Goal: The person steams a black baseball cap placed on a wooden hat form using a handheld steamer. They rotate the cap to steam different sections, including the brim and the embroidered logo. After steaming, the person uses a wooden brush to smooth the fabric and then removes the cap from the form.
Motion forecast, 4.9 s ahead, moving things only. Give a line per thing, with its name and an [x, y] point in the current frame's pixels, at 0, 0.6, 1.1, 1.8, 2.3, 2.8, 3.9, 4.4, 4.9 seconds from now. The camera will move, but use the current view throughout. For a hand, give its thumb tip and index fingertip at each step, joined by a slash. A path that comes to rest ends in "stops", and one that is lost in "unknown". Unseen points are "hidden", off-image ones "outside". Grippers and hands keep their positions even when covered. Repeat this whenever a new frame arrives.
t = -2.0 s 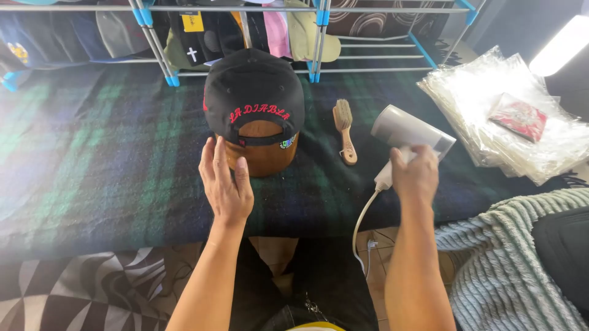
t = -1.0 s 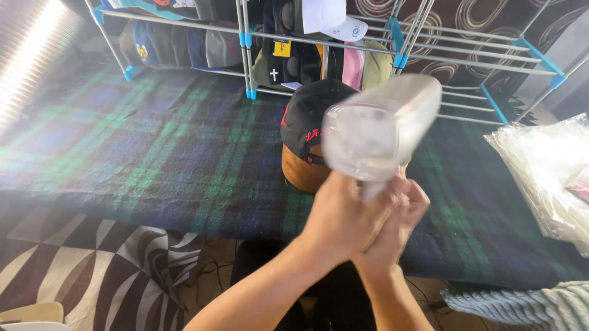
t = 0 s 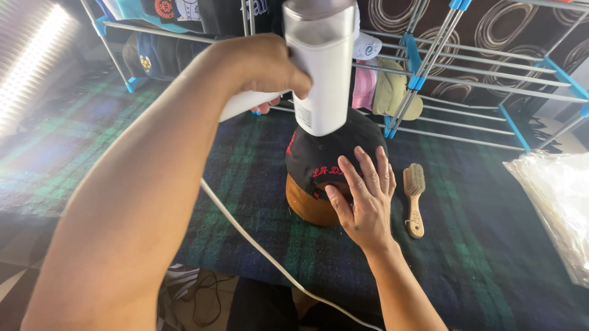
white handheld steamer: [318, 74] [314, 72] [316, 71] [247, 128] [233, 154] [307, 84] [270, 133] [249, 183] [241, 183]
left hand: [303, 94]/[288, 92] [294, 89]/[279, 87] [300, 85]/[285, 81] [248, 146]/[242, 156] [237, 173]/[232, 178] [287, 102]/[281, 103] [279, 164]/[262, 166] [261, 205]/[259, 203] [254, 202]/[257, 219]
right hand: [331, 187]/[341, 160] [329, 187]/[341, 161] [328, 187]/[340, 161] [325, 188]/[343, 158] [325, 189]/[343, 159] [331, 190]/[345, 160] [395, 130]/[378, 121] stops

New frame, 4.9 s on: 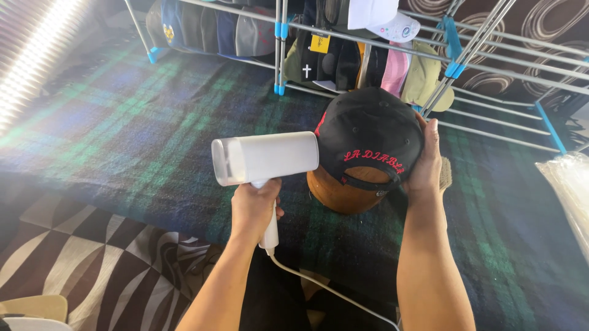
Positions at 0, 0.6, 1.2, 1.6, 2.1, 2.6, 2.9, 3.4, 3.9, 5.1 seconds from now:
white handheld steamer: [264, 161] [279, 168] [268, 143] [258, 157] [260, 153] [386, 60] [409, 70] [441, 100] [447, 93] [423, 134]
left hand: [276, 181]/[278, 199] [300, 187]/[282, 178] [276, 163]/[274, 175] [277, 179]/[278, 194] [275, 174]/[270, 188] [352, 91]/[324, 105] [378, 96]/[352, 104] [390, 130]/[368, 130] [382, 128]/[363, 98] [364, 168]/[344, 129]
right hand: [434, 120]/[413, 110] [437, 121]/[415, 109] [437, 122]/[416, 109] [437, 121]/[414, 109] [436, 121]/[414, 110] [440, 121]/[414, 109] [443, 123]/[416, 110] [453, 133]/[414, 113] [458, 137]/[425, 124] [451, 139]/[419, 126]

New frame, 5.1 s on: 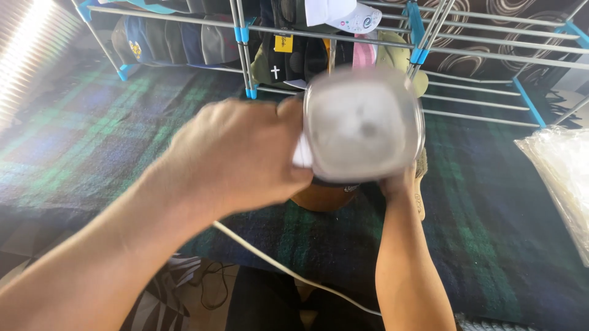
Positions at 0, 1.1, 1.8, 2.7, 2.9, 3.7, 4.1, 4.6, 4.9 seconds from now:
white handheld steamer: [359, 127] [321, 202] [294, 72] [229, 185] [229, 164] [254, 97] [257, 59] [231, 153] [209, 164]
left hand: [304, 168]/[284, 130] [272, 210]/[270, 182] [267, 105]/[254, 112] [248, 206]/[253, 226] [251, 186]/[258, 199] [272, 137]/[257, 141] [245, 81]/[233, 81] [236, 173]/[236, 183] [231, 190]/[229, 209]
right hand: [409, 126]/[381, 117] [405, 128]/[376, 121] [400, 126]/[370, 116] [391, 125]/[372, 125] [391, 125]/[373, 125] [379, 118]/[364, 120] [391, 128]/[374, 130] [383, 122]/[366, 127] [415, 142]/[408, 141]

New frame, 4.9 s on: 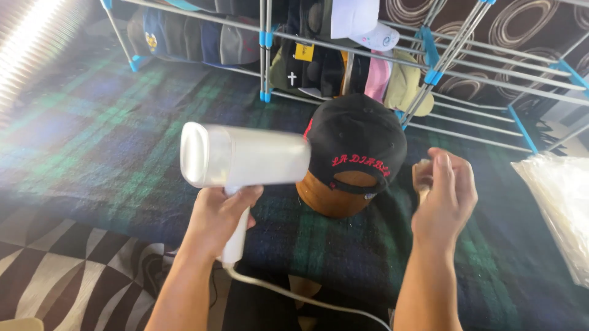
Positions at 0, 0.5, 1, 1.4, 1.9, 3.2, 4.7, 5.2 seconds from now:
white handheld steamer: [243, 160] [392, 106] [409, 93] [450, 149] [440, 221] [444, 189] [451, 169] [443, 213]
left hand: [264, 187]/[258, 206] [408, 145]/[390, 143] [324, 164]/[333, 158] [348, 181]/[300, 153] [344, 182]/[298, 155] [344, 185]/[293, 154] stops
right hand: [444, 154]/[434, 153] [411, 182]/[404, 119] [426, 136]/[426, 130] [441, 202]/[452, 168] [418, 247]/[416, 243] [446, 208]/[430, 215] [456, 190]/[440, 198] [428, 241]/[415, 234]

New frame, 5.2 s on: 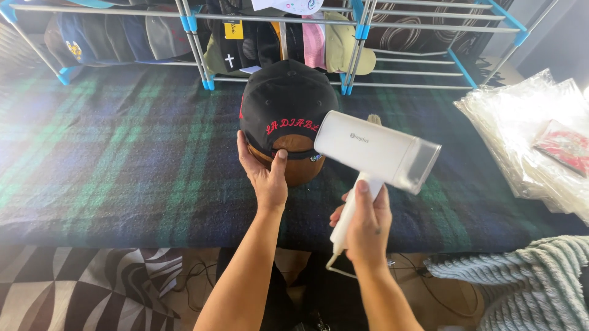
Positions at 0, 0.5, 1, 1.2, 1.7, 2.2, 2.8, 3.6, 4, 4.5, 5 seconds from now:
white handheld steamer: [375, 154] [391, 127] [376, 108] [393, 120] [379, 151] [375, 112] [368, 56] [367, 93] [402, 76] [357, 44] [372, 115]
right hand: [365, 182]/[358, 180] [386, 148]/[374, 159] [385, 116]/[379, 133] [395, 143]/[388, 151] [369, 174]/[356, 182] [384, 122]/[372, 138] [377, 89]/[382, 74] [382, 101]/[379, 117] [413, 103]/[412, 114] [372, 67]/[376, 64] [384, 123]/[378, 139]

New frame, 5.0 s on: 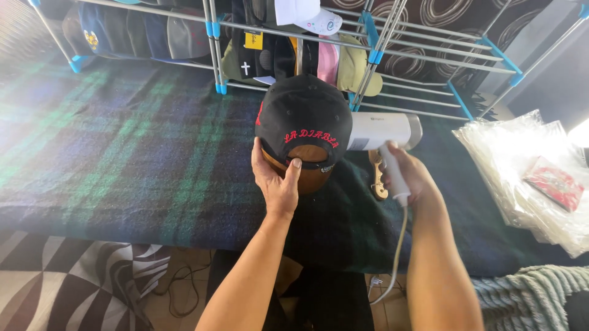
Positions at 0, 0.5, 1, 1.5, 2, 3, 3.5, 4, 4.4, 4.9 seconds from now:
white handheld steamer: [383, 133] [400, 142] [408, 171] [331, 59] [266, 90] [317, 57] [198, 102] [268, 78] [354, 68] [391, 176]
left hand: [300, 162]/[255, 138] [300, 162]/[251, 140] [295, 160]/[252, 141] [293, 161]/[245, 146] [296, 162]/[254, 149] stops
right hand: [394, 142]/[386, 156] [390, 166]/[392, 169] [404, 203]/[410, 199] [341, 101]/[346, 69] [292, 133]/[296, 94] [338, 95]/[343, 70] [237, 121]/[244, 99] [295, 106]/[306, 89] [374, 88]/[371, 81] [390, 202]/[388, 203]

